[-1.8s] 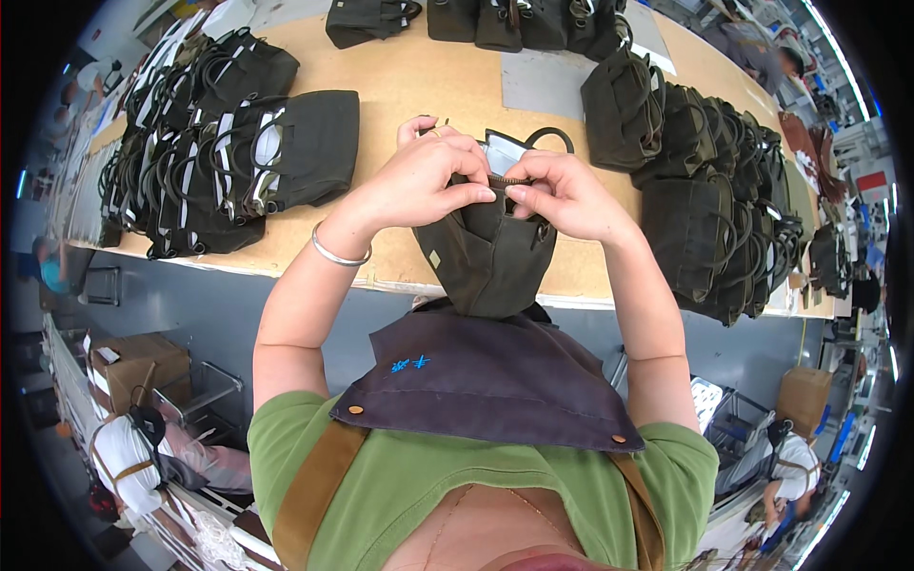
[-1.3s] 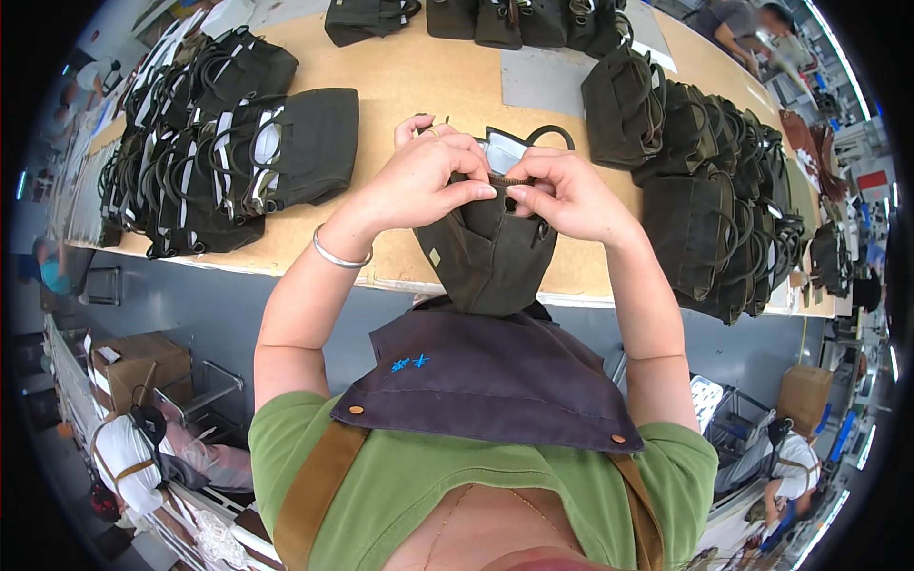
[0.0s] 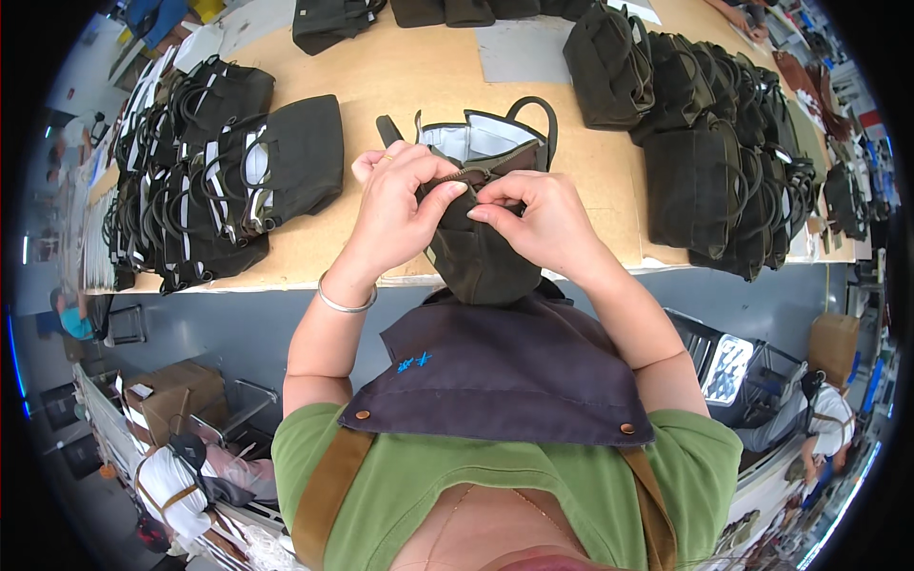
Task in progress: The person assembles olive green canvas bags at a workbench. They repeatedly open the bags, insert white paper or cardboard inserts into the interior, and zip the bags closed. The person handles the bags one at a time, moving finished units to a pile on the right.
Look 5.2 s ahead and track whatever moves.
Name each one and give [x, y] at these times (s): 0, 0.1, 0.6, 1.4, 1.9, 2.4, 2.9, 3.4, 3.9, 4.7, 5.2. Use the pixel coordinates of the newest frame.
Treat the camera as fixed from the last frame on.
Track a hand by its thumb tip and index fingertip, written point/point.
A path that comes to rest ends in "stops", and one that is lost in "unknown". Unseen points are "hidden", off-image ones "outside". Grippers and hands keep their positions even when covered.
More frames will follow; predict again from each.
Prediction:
olive green canvas bag: [484, 213] [485, 213] [485, 214] [482, 219] [486, 222] [487, 221] [489, 219] [488, 220] [487, 221] [499, 212] [502, 216]
left hand: [459, 189]/[451, 184] [458, 188]/[450, 183] [460, 196]/[457, 186] [458, 191]/[449, 188] [456, 209]/[455, 202] [460, 199]/[453, 189] [463, 202]/[457, 197] [467, 210]/[455, 207] [466, 229]/[460, 215] [465, 247]/[455, 226] [477, 235]/[459, 208]
right hand: [477, 214]/[486, 203] [477, 213]/[485, 202] [484, 206]/[480, 204] [473, 221]/[477, 209] [476, 232]/[482, 229] [463, 224]/[473, 212] [464, 226]/[472, 224] [466, 235]/[479, 226] [485, 251]/[490, 223] [540, 277]/[537, 238] [538, 229]/[533, 227]

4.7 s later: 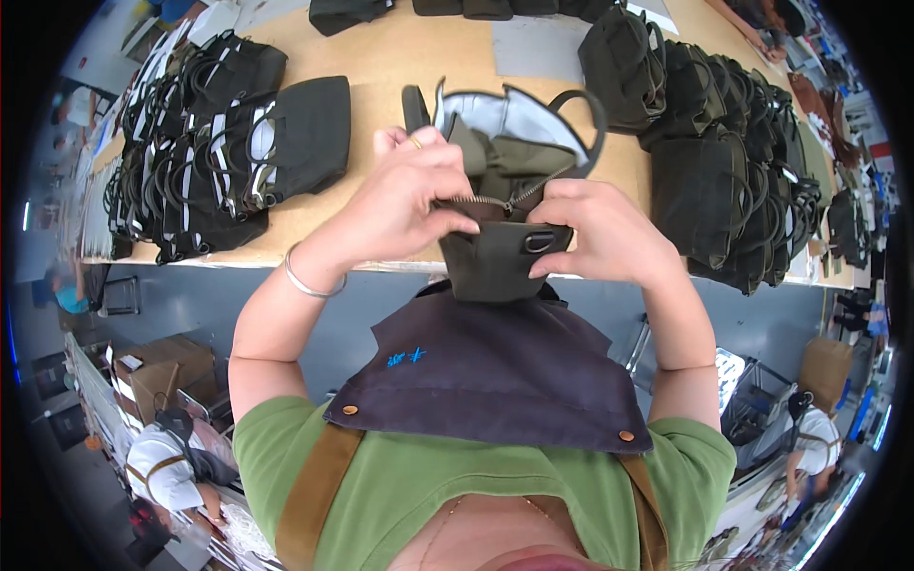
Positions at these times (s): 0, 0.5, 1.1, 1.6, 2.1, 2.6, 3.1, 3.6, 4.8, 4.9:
olive green canvas bag: [503, 200] [506, 204] [500, 196] [503, 193] [501, 152] [494, 169] [474, 177] [492, 182] [477, 176] [474, 176]
left hand: [466, 233]/[458, 211] [479, 222]/[463, 193] [486, 206]/[499, 178] [488, 212]/[489, 205] [489, 230]/[496, 216] [508, 212]/[511, 180] [403, 160]/[411, 156] [419, 180]/[419, 178] [441, 208]/[455, 202] [426, 199]/[443, 194]
right hand: [540, 269]/[540, 229] [541, 221]/[536, 219] [545, 214]/[520, 198] [536, 209]/[528, 205] [517, 229]/[518, 220] [507, 159]/[510, 144] [589, 156]/[577, 163] [479, 249]/[472, 214] [499, 195]/[504, 187] [507, 199]/[510, 195]

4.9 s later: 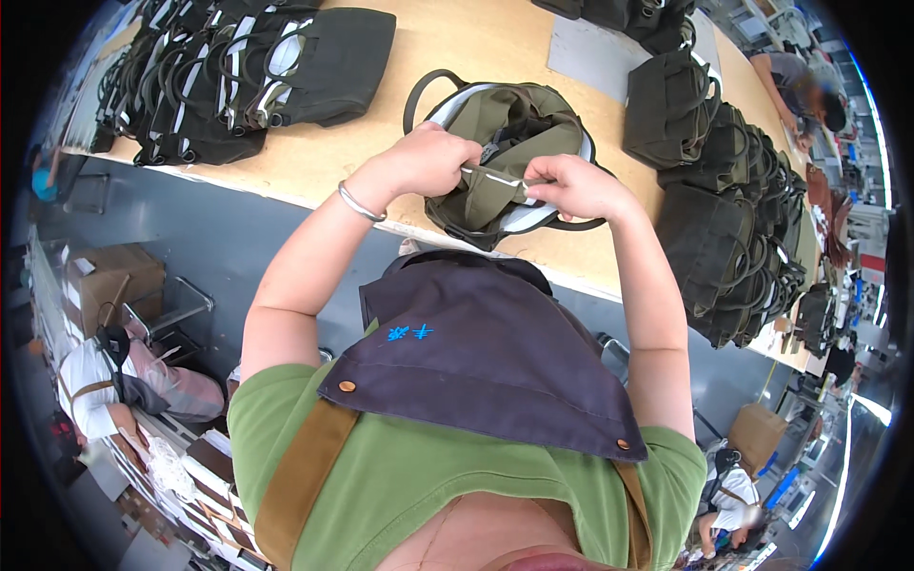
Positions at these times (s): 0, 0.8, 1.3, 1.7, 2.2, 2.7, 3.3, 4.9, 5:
olive green canvas bag: [504, 160] [502, 160] [515, 188] [524, 193] [520, 194] stops
left hand: [448, 167]/[466, 167] [487, 247]/[487, 234] [524, 192]/[524, 176] [542, 211]/[532, 194] [550, 196]/[542, 182] [554, 208]/[548, 197] [554, 207]/[545, 200] [555, 215]/[541, 211] [555, 215]/[542, 212]
right hand: [530, 193]/[533, 190] [501, 194]/[499, 185] [563, 169]/[563, 160] [576, 190]/[573, 180] [576, 193]/[572, 185] [586, 201]/[572, 191] [583, 201]/[568, 193] [585, 212]/[574, 204] [587, 210]/[574, 204]

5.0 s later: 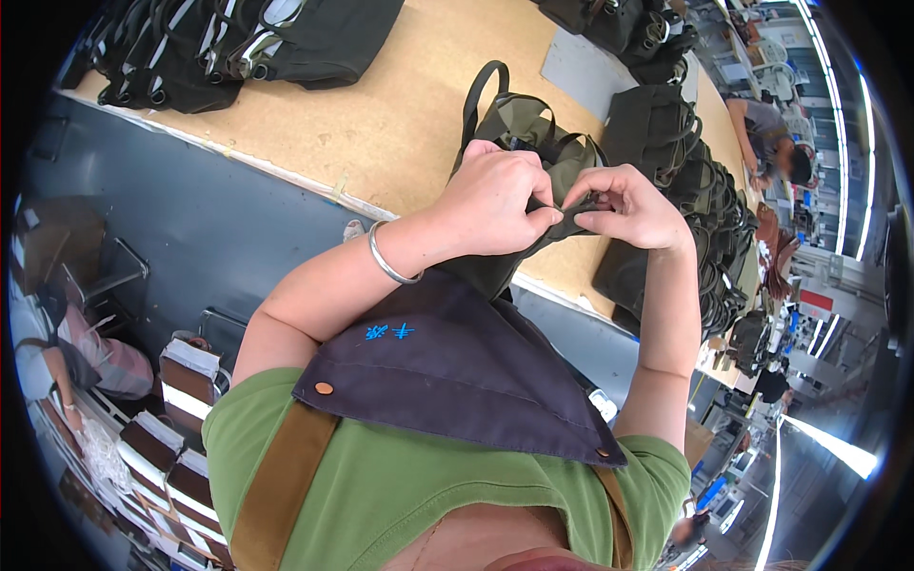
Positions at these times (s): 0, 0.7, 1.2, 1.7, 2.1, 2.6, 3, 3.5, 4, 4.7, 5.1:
olive green canvas bag: [516, 198] [518, 196] [511, 194] [512, 194] [514, 192] [519, 185] [522, 185] [524, 184] [525, 178] [520, 178] [514, 180]
left hand: [549, 219]/[536, 213] [552, 217]/[536, 211] [538, 221]/[527, 205] [537, 220]/[542, 200] [534, 204]/[536, 187] [543, 197]/[541, 172] [553, 190]/[536, 187] [555, 188]/[537, 186] [555, 186]/[537, 184] [554, 195]/[545, 177] [544, 187]/[542, 184]
right hand: [580, 219]/[567, 211] [579, 199]/[566, 205] [567, 218]/[562, 211] [565, 225]/[561, 212] [554, 208]/[554, 191] [569, 173]/[563, 171] stops

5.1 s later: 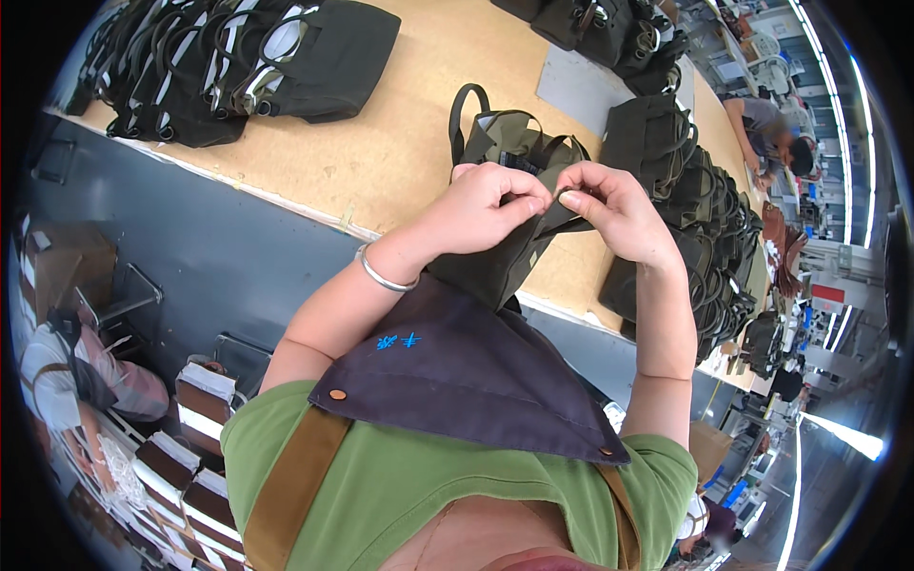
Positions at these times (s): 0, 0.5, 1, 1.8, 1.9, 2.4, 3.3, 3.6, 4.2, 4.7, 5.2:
olive green canvas bag: [510, 207] [509, 210] [506, 209] [504, 207] [503, 208] [510, 178] [507, 180] [510, 181] [503, 179] [516, 183] [504, 184]
left hand: [539, 211]/[537, 209] [532, 208]/[534, 208] [536, 218]/[526, 214] [443, 161]/[481, 151] [433, 162]/[460, 152] [486, 221]/[491, 221] [497, 191]/[490, 183] [488, 244]/[492, 230] [476, 234]/[479, 223] [495, 228]/[494, 219] [496, 205]/[496, 192]
right hand: [560, 198]/[559, 196] [557, 201]/[557, 198] [553, 201]/[554, 197] [537, 212]/[538, 206] [531, 225]/[534, 214] [569, 235]/[567, 222] [500, 234]/[505, 212] [505, 217]/[507, 211] [501, 223]/[504, 218] [503, 230]/[511, 220] [492, 233]/[506, 235]

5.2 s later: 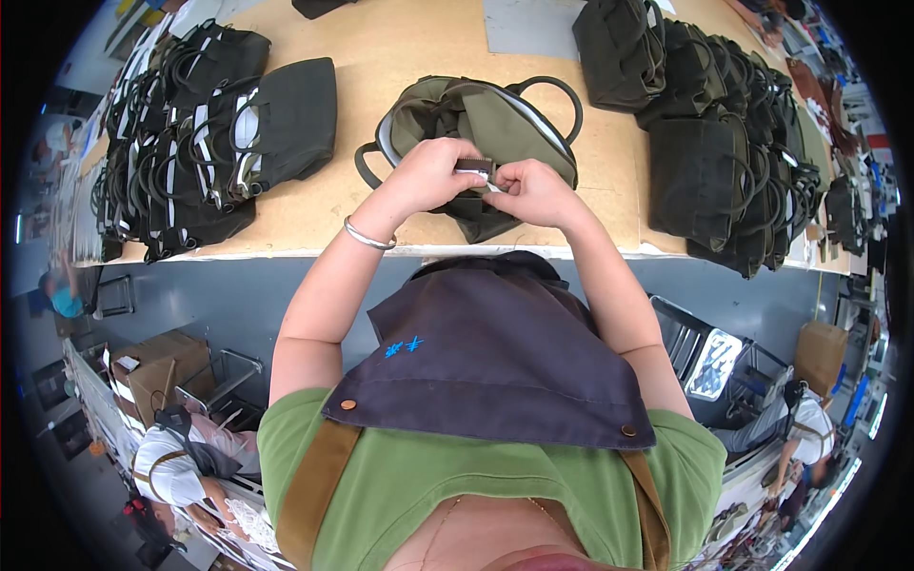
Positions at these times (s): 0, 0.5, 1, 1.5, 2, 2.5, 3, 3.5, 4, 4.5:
olive green canvas bag: [478, 154] [478, 154] [492, 166] [494, 177] stops
left hand: [478, 177]/[474, 165] [477, 210]/[472, 181] [477, 174]/[472, 158] [482, 171]/[484, 152] [482, 176]/[477, 156] [482, 175]/[473, 156] [482, 181]/[472, 159] [486, 159]/[476, 148] stops
right hand: [490, 204]/[507, 200] [492, 198]/[501, 200] [504, 171]/[516, 170] [510, 170]/[511, 171] [515, 181]/[505, 178] [516, 183]/[504, 181] [515, 184]/[504, 185] [512, 168]/[511, 174] stops

